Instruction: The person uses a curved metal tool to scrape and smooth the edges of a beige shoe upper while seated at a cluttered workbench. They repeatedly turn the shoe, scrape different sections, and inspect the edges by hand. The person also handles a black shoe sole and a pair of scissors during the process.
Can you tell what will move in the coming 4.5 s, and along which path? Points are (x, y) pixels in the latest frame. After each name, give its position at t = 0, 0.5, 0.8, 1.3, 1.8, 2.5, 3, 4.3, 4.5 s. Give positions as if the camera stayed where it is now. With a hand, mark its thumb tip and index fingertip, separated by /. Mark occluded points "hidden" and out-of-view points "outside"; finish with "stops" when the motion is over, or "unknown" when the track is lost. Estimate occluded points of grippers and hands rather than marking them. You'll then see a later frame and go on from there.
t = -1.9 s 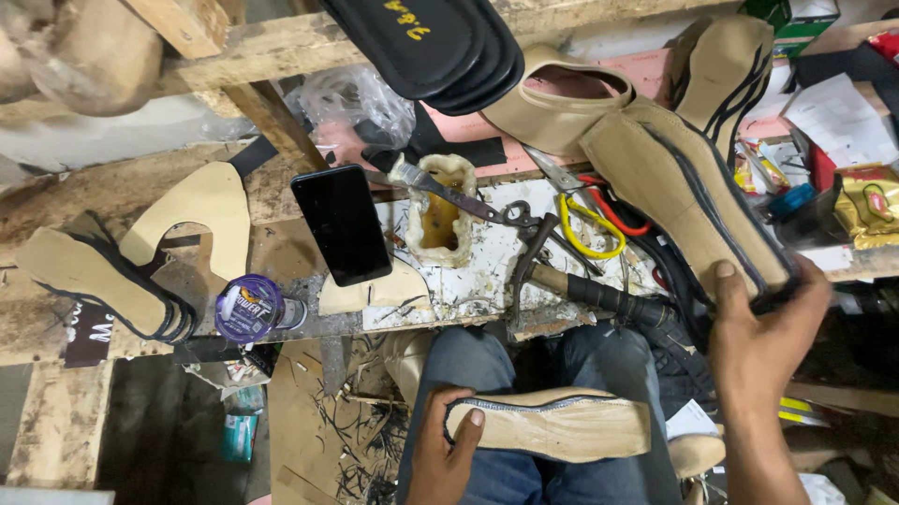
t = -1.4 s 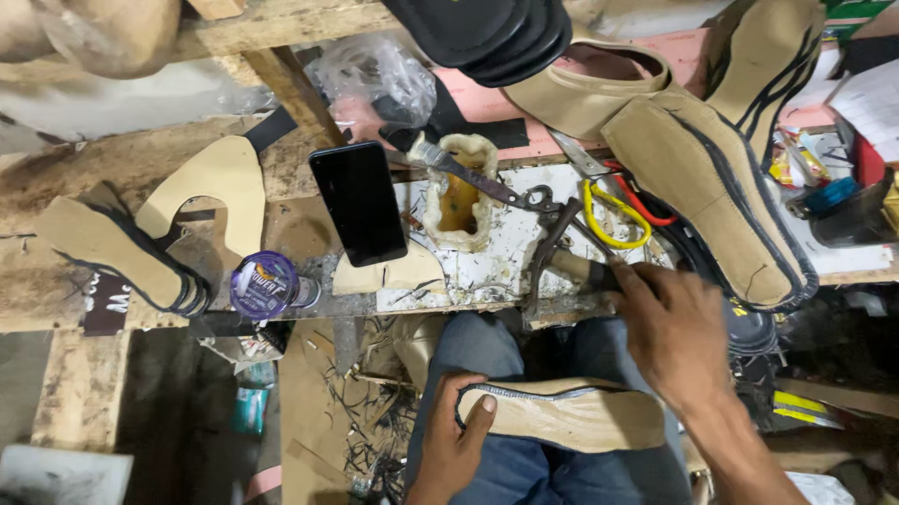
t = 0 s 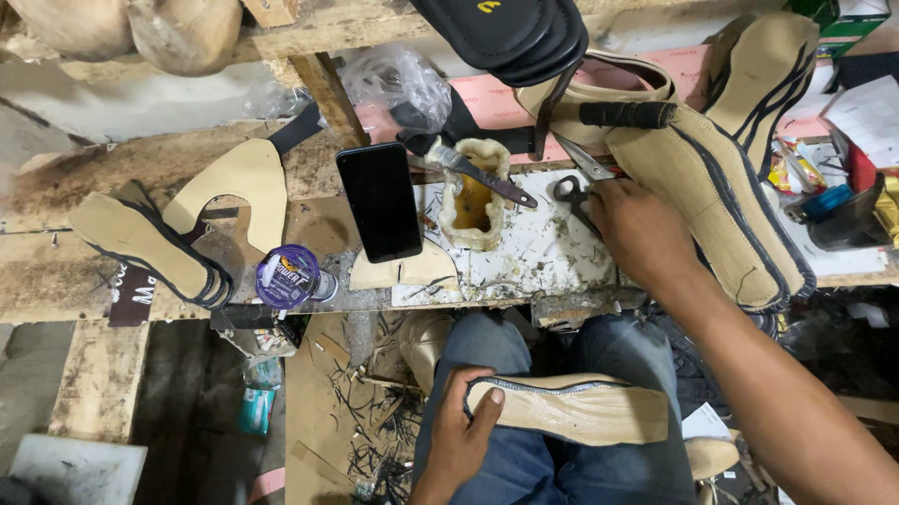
beige shoe upper on a last: (566, 408) (565, 407) (563, 407) (562, 407) (567, 409) (560, 422) (574, 425) stops
dark metal pincers: (583, 208) (597, 221) (591, 211) (582, 192) (591, 219) stops
left hand: (496, 390)/(491, 375) (496, 390)/(490, 372) (493, 390)/(488, 373) (493, 391)/(485, 372) (497, 391)/(491, 372) (504, 404)/(494, 380) (504, 410)/(497, 387) (503, 407)/(496, 383) (503, 415)/(498, 387)
right hand: (590, 203)/(598, 194) (524, 209)/(528, 196) (557, 205)/(547, 189) (576, 227)/(581, 207) (661, 389)/(652, 374) (611, 417)/(605, 402) (549, 415)/(552, 406) (536, 459)/(539, 399) (532, 452)/(535, 396)

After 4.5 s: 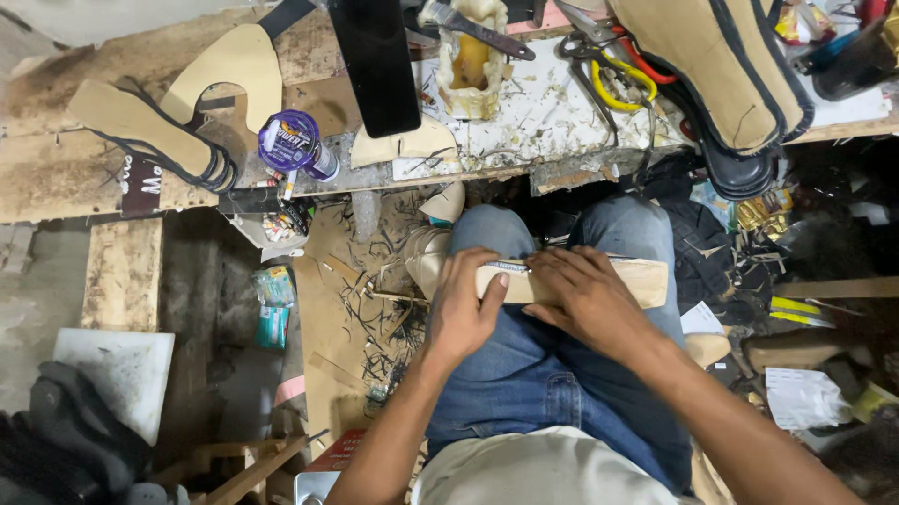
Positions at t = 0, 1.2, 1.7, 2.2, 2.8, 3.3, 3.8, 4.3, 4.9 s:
cobbler's hammer with curved head: hidden outside outside (609, 301) (584, 312) (575, 315) (567, 312) (584, 313) (578, 311)
left hand: (502, 278)/(496, 253) (524, 271)/(521, 267) (511, 268)/(508, 262) (521, 275)/(521, 268) (521, 276)/(521, 268) (522, 275)/(521, 266) (516, 267)/(498, 241) (515, 268)/(497, 245) (520, 277)/(511, 241)
right hand: (529, 313)/(532, 261) (623, 15)/outside (670, 17)/outside (604, 326)/(615, 268) (586, 348)/(593, 290) (581, 346)/(588, 294) (574, 345)/(577, 295) (591, 338)/(599, 286) (583, 335)/(585, 285)

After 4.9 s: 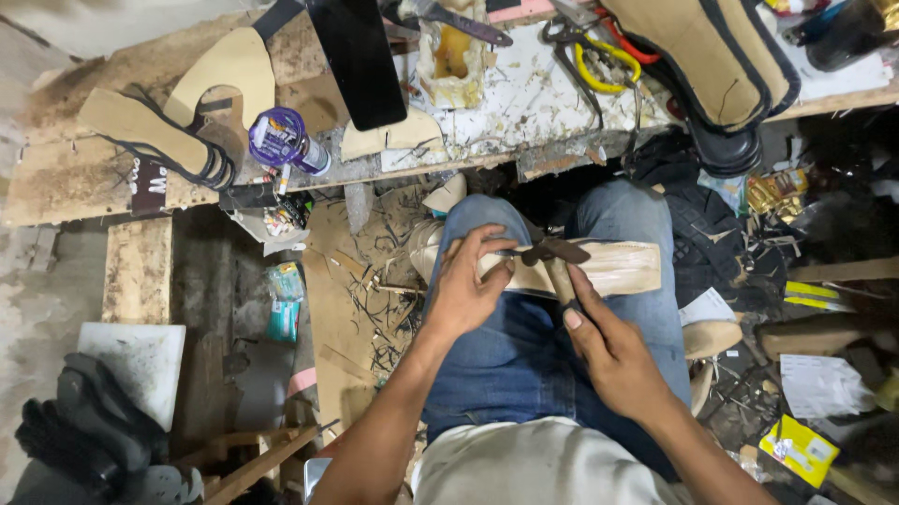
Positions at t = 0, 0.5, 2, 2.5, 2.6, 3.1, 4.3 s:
beige shoe upper on a last: (570, 268) (568, 269) (569, 265) (571, 264) (573, 268) (577, 266) (527, 227)
cobbler's hammer with curved head: (566, 295) (562, 297) (562, 292) (560, 286) (562, 283) (559, 285) (699, 223)
left hand: (508, 262)/(498, 227) (509, 259)/(497, 229) (508, 257)/(492, 230) (505, 255)/(492, 227) (501, 249)/(494, 225) (499, 248)/(497, 229) (526, 273)/(537, 203)
right hand: (570, 318)/(573, 268) (570, 324)/(573, 274) (580, 321)/(575, 281) (574, 316)/(573, 270) (576, 315)/(578, 269) (573, 316)/(574, 271) (682, 247)/(703, 202)

